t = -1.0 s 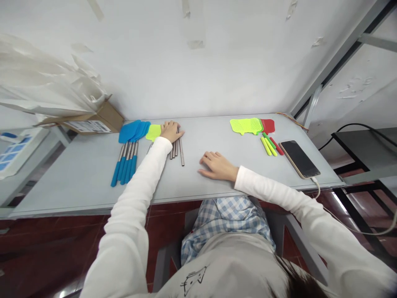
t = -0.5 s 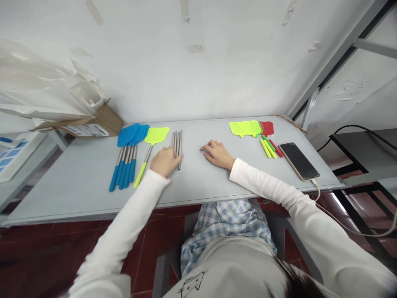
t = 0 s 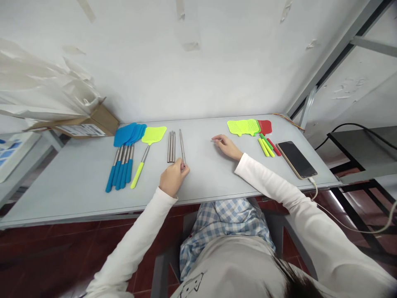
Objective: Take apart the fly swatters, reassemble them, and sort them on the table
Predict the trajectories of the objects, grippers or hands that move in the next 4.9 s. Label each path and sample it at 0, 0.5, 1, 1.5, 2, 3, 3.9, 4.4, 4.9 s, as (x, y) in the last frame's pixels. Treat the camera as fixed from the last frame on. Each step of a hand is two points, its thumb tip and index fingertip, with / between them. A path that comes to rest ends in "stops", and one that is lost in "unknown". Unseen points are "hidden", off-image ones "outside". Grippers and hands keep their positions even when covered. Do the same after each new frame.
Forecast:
bare metal rod: (182, 148) (186, 145) (217, 146) (222, 144) (225, 145) (178, 146) stops
neon yellow swatter head: (154, 134) (154, 134) (154, 134) (154, 134) (154, 134) (154, 134) (153, 102) (228, 110) (227, 118)
metal rod of yellow swatter: (146, 154) (146, 154) (146, 154) (146, 154) (146, 154) (146, 154) (157, 138) (227, 146) (230, 146)
neon yellow handle grip: (137, 175) (137, 175) (137, 175) (137, 175) (137, 175) (137, 175) (159, 166) (226, 170) (230, 169)
left hand: (186, 167)/(184, 169) (189, 160)/(187, 163) (200, 156)/(198, 164) (206, 152)/(201, 160) (212, 154)/(209, 163) (177, 155)/(174, 154) (163, 141)/(156, 133) (235, 128)/(234, 135) (230, 131)/(230, 138)
right hand: (216, 141)/(212, 141) (218, 139)/(214, 139) (236, 129)/(233, 130) (244, 127)/(241, 134) (239, 129)/(236, 137) (225, 142)/(222, 141) (220, 144)/(217, 145) (234, 114)/(227, 124) (234, 114)/(234, 128)

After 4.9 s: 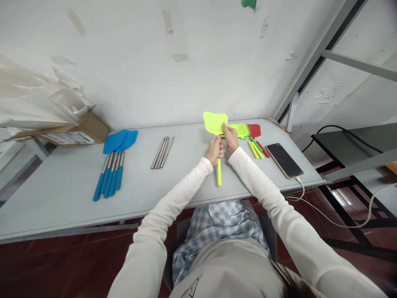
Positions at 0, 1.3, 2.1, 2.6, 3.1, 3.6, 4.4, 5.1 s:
neon yellow swatter head: (215, 123) (219, 113) (236, 128) (224, 132) stops
metal rod of yellow swatter: (218, 149) (211, 156) (203, 146) (207, 132) (225, 118) (224, 135) (220, 140) (202, 152)
neon yellow handle grip: (219, 172) (204, 191) (211, 185) (219, 168) (213, 149) (202, 159) (210, 157) (195, 146)
left hand: (220, 135)/(219, 142) (222, 126)/(219, 133) (200, 116)/(199, 130) (199, 106)/(205, 116) (215, 152)/(217, 153) (204, 161)/(207, 163) (209, 162)/(209, 170) (197, 153)/(198, 147)
right hand: (222, 119)/(223, 132) (224, 111)/(221, 121) (239, 124)/(242, 128) (212, 125)/(209, 135) (224, 114)/(218, 120) (240, 109)/(236, 120) (226, 111)/(228, 124) (203, 137)/(202, 135)

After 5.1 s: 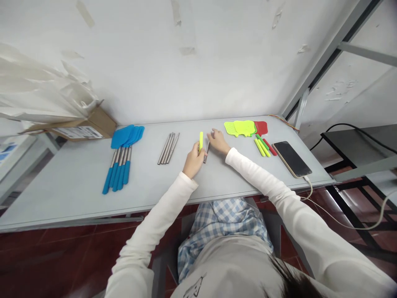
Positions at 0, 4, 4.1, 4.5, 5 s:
metal rod of yellow swatter: (208, 149) (172, 150) stops
neon yellow handle grip: (201, 142) (256, 149) stops
blue swatter head: (120, 138) (120, 138) (118, 135) (108, 120) (217, 118)
metal rod of blue swatter: (114, 158) (114, 158) (113, 157) (108, 151) (217, 149)
blue handle grip: (107, 180) hidden hidden hidden (213, 177)
left hand: (203, 149)/(204, 143) (115, 163)/(107, 164) unknown
right hand: (209, 134)/(208, 132) (207, 142)/(205, 140) (207, 142)/(205, 140) (206, 141)/(204, 141) (218, 120)/(212, 129)

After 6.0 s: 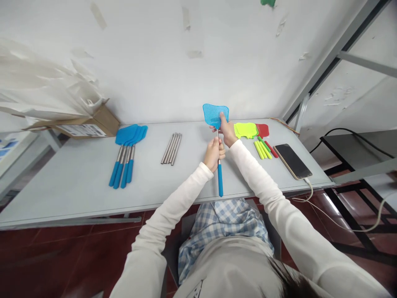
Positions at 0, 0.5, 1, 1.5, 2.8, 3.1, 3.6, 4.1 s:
blue swatter head: (215, 115) (220, 115) (227, 122) (235, 130) stops
metal rod of blue swatter: (218, 148) (218, 150) (209, 149) (208, 138) (194, 128) (183, 141) (190, 144) (177, 151)
blue handle grip: (220, 180) (217, 181) (220, 183) (230, 165) (209, 146) (241, 142) (249, 143) (253, 144)
left hand: (219, 138)/(220, 144) (224, 126)/(221, 134) (201, 119)/(201, 136) (190, 112)/(201, 122) (186, 109)/(184, 120) (184, 118)/(178, 122) (191, 150)/(189, 135) (177, 148)/(167, 144)
right hand: (222, 110)/(215, 122) (224, 113)/(226, 124) unknown

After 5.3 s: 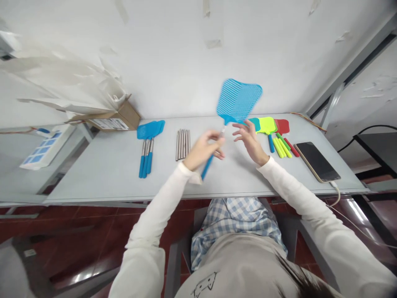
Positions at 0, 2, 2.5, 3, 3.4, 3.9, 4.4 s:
blue swatter head: (238, 101) (238, 111) (240, 107) (247, 124) (243, 127) stops
metal rod of blue swatter: (218, 142) (234, 143) (238, 146) (229, 147) (221, 137) (213, 127) (215, 121)
blue handle grip: (207, 167) (230, 174) (237, 175) (233, 184) (243, 167) (241, 148) (235, 137)
left hand: (222, 138)/(220, 137) (236, 134)/(237, 142) (242, 123)/(242, 132) (226, 117)/(223, 135) (206, 112)/(216, 124) (192, 103)/(207, 111) (199, 108)/(217, 118)
right hand: (241, 129)/(238, 121) (252, 106)/(243, 113) unknown

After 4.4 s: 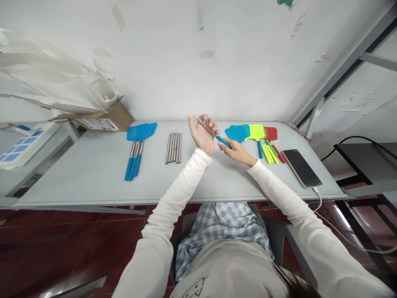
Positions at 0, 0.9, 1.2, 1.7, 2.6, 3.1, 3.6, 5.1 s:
metal rod of blue swatter: (205, 127) (176, 125) (191, 145) (190, 146) (179, 148) stops
blue handle grip: (224, 142) (237, 150) (249, 147) (251, 149) (255, 151) stops
blue swatter head: (135, 132) (135, 132) (135, 132) (135, 132) (135, 132) (147, 126) (219, 123) (234, 129)
metal rod with blue grip: (130, 160) (130, 160) (130, 160) (130, 160) (133, 149) (133, 152) (207, 159) (215, 166)
left hand: (190, 113)/(207, 124) (181, 111)/(173, 117) (198, 135)/(193, 131) (194, 147)/(192, 140) (145, 148)/(140, 144) (137, 149)/(132, 149) (217, 145)/(212, 142) (208, 134)/(208, 142)
right hand: (219, 142)/(222, 150) (235, 150)/(237, 160) (248, 149)/(250, 145) (253, 149)/(250, 142) (221, 150)/(219, 150) (221, 150)/(219, 150) (224, 145)/(222, 142) (236, 117)/(240, 127)

